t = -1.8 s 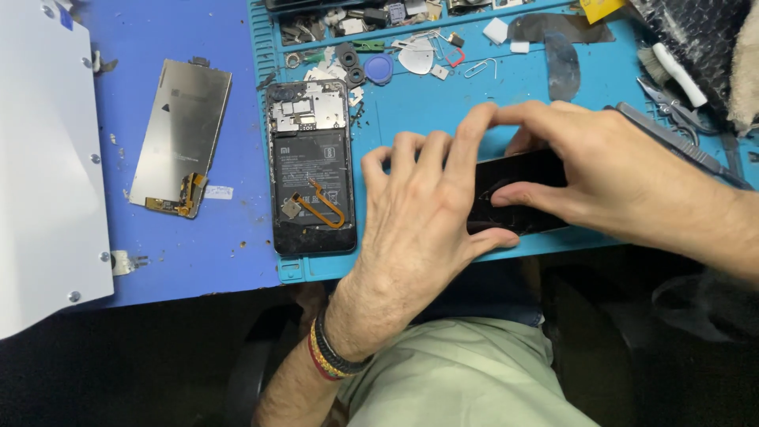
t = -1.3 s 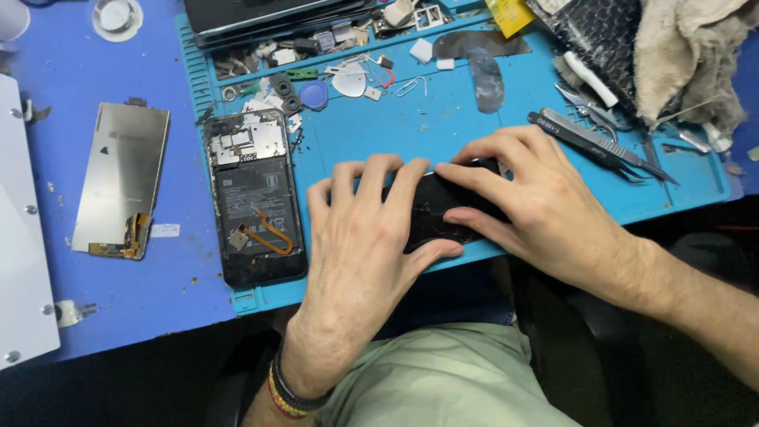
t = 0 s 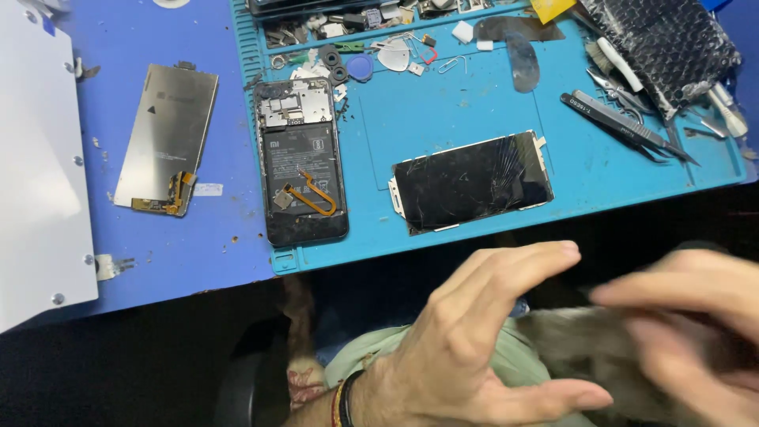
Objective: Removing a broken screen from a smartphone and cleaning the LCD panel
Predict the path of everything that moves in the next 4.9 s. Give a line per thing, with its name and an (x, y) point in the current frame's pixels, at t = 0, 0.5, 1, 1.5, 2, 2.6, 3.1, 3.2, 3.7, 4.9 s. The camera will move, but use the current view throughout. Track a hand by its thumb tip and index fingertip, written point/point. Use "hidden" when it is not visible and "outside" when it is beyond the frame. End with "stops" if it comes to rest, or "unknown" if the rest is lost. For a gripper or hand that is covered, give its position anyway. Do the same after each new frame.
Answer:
grey cleaning cloth: (581, 350) (561, 296) (595, 262) (606, 167) (545, 145) (555, 157) (559, 157) (560, 159) (557, 153) (549, 174)
left hand: (587, 383)/(564, 265) (562, 312)/(543, 295) (586, 281)/(569, 282) (539, 199)/(543, 184) (526, 195)/(534, 179) (525, 191)/(534, 178) (528, 190)/(534, 175) (531, 189)/(535, 174) (531, 188)/(536, 177) (524, 206)/(522, 202)
right hand: (595, 307)/(565, 286) (568, 323)/(563, 311) (593, 298)/(593, 263) (585, 172)/(580, 167) (573, 171)/(527, 149) (576, 180)/(542, 163) (579, 177)/(547, 157) (582, 174)/(545, 150) (572, 175)/(540, 147) (567, 189)/(524, 168)

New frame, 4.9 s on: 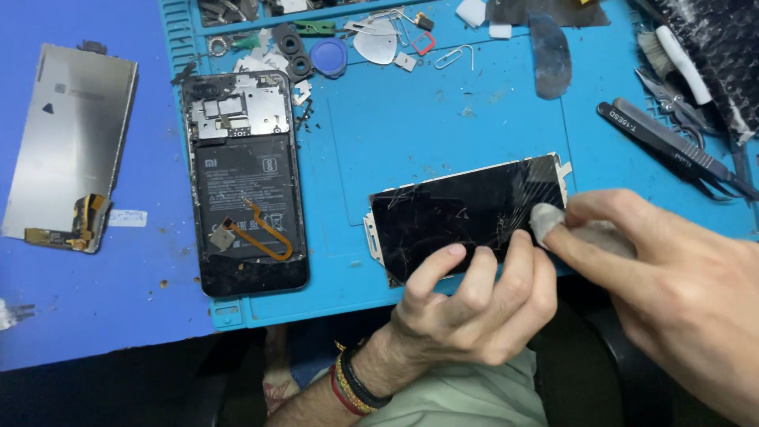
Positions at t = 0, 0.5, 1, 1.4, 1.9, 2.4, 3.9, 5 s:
cracked black phone screen: (467, 218) (467, 222) (470, 244) (473, 225) (470, 227) (474, 228) stops
grey cleaning cloth: (575, 231) (558, 216) (538, 201) (535, 223) (533, 181) (541, 167) (558, 211) (551, 220)
left hand: (537, 276)/(533, 261) (525, 267)/(527, 269) (560, 281)/(549, 277) (548, 257)/(537, 271) (543, 256)/(531, 279) (541, 255)/(536, 287) (530, 253)/(526, 296) (533, 269)/(528, 286)
right hand: (593, 239)/(538, 207) (596, 249)/(527, 207) (548, 272)/(516, 211) (532, 252)/(518, 213) (547, 248)/(516, 191) (576, 227)/(527, 173) (569, 268)/(530, 222) (568, 258)/(521, 225)

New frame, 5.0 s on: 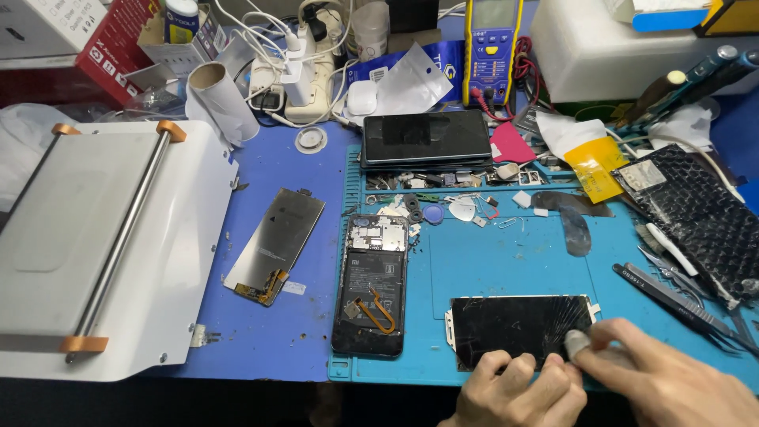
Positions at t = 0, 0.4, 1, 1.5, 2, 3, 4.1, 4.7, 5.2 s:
grey cleaning cloth: (587, 346) (575, 311) (592, 321) (591, 311) (568, 307) (553, 310) (542, 303) (540, 303) (542, 319)
left hand: (564, 362)/(562, 379) (567, 358)/(564, 382) (573, 356)/(563, 383) (564, 358)/(564, 370) (564, 362)/(564, 367) (558, 367)/(560, 365) (559, 367)/(560, 372) (545, 400)/(559, 369) (526, 383)/(535, 364)
right hand: (604, 381)/(562, 347) (607, 362)/(564, 324) (635, 376)/(575, 338) (617, 356)/(573, 323) (597, 343)/(557, 321) (596, 346)/(540, 318) (569, 336)/(529, 312) (578, 323)/(524, 303) (581, 328)/(527, 315)

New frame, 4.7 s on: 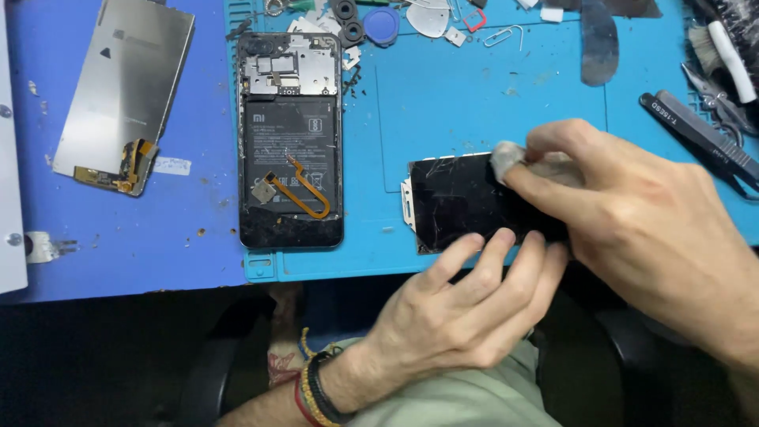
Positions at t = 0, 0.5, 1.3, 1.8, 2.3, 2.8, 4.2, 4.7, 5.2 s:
grey cleaning cloth: (534, 166) (533, 187) (568, 222) (524, 186) (513, 180) (516, 208) (516, 186) (514, 190) (515, 200)
left hand: (537, 296)/(556, 255) (508, 269)/(522, 248) (511, 265)/(515, 249) (504, 274)/(519, 250) (500, 278)/(518, 251) stops
right hand: (580, 190)/(512, 168) (583, 196)/(515, 184) (623, 228)/(531, 204) (597, 209)/(507, 190) (571, 202)/(504, 173) (555, 216)/(490, 190) (560, 209)/(494, 192) (552, 210)/(492, 194) (561, 213)/(492, 192)

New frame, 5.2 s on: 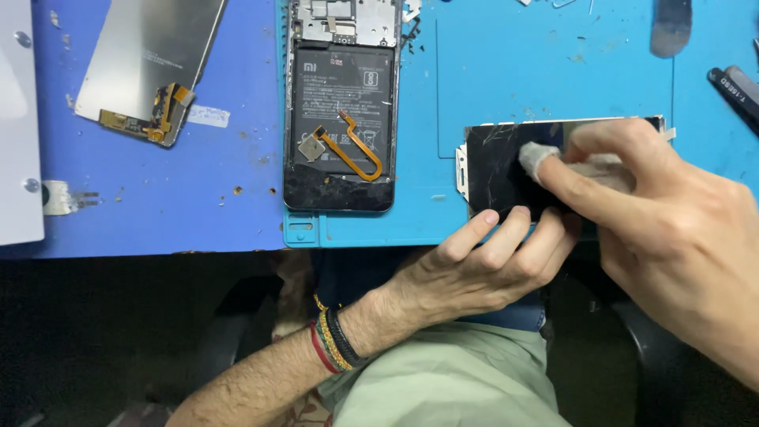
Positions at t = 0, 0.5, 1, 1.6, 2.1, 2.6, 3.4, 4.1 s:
grey cleaning cloth: (569, 166) (589, 170) (590, 172) (550, 145) (568, 154) (592, 186) (599, 150) (556, 164)
right hand: (618, 181)/(547, 155) (616, 176)/(561, 159) (618, 172)/(555, 157) (602, 179)/(539, 154) (594, 167)/(539, 151) (609, 178)/(550, 158) (642, 176)/(549, 144) (589, 181)/(525, 164)

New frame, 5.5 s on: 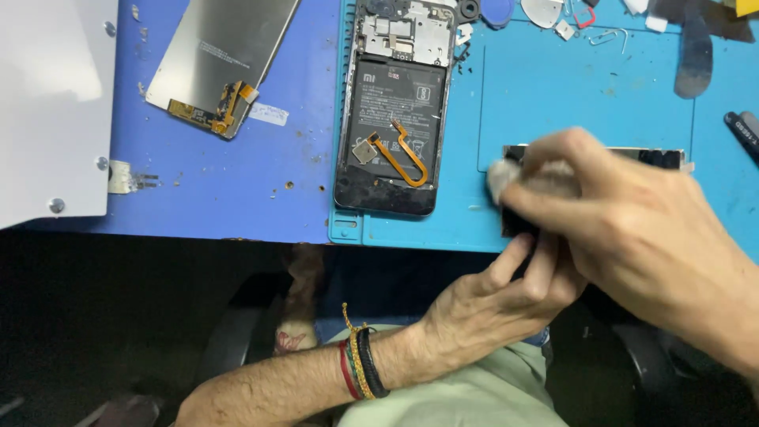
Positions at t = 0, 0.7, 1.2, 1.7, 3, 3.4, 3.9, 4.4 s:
grey cleaning cloth: (531, 181) (559, 157) (558, 200) (545, 222) (550, 231) (565, 147) (591, 183) (594, 212)
left hand: (556, 277)/(587, 249) (554, 285)/(599, 254) (551, 280)/(592, 251) (547, 282)/(587, 255) (557, 287)/(592, 257) (560, 291)/(606, 259) (562, 283)/(599, 269) (518, 263)/(533, 253)
right hand: (572, 220)/(510, 190) (587, 197)/(522, 176) (591, 212)/(529, 192) (566, 234)/(517, 207) (582, 239)/(524, 215) (578, 192)/(539, 168) (618, 210)/(552, 193) (631, 222)/(564, 211)

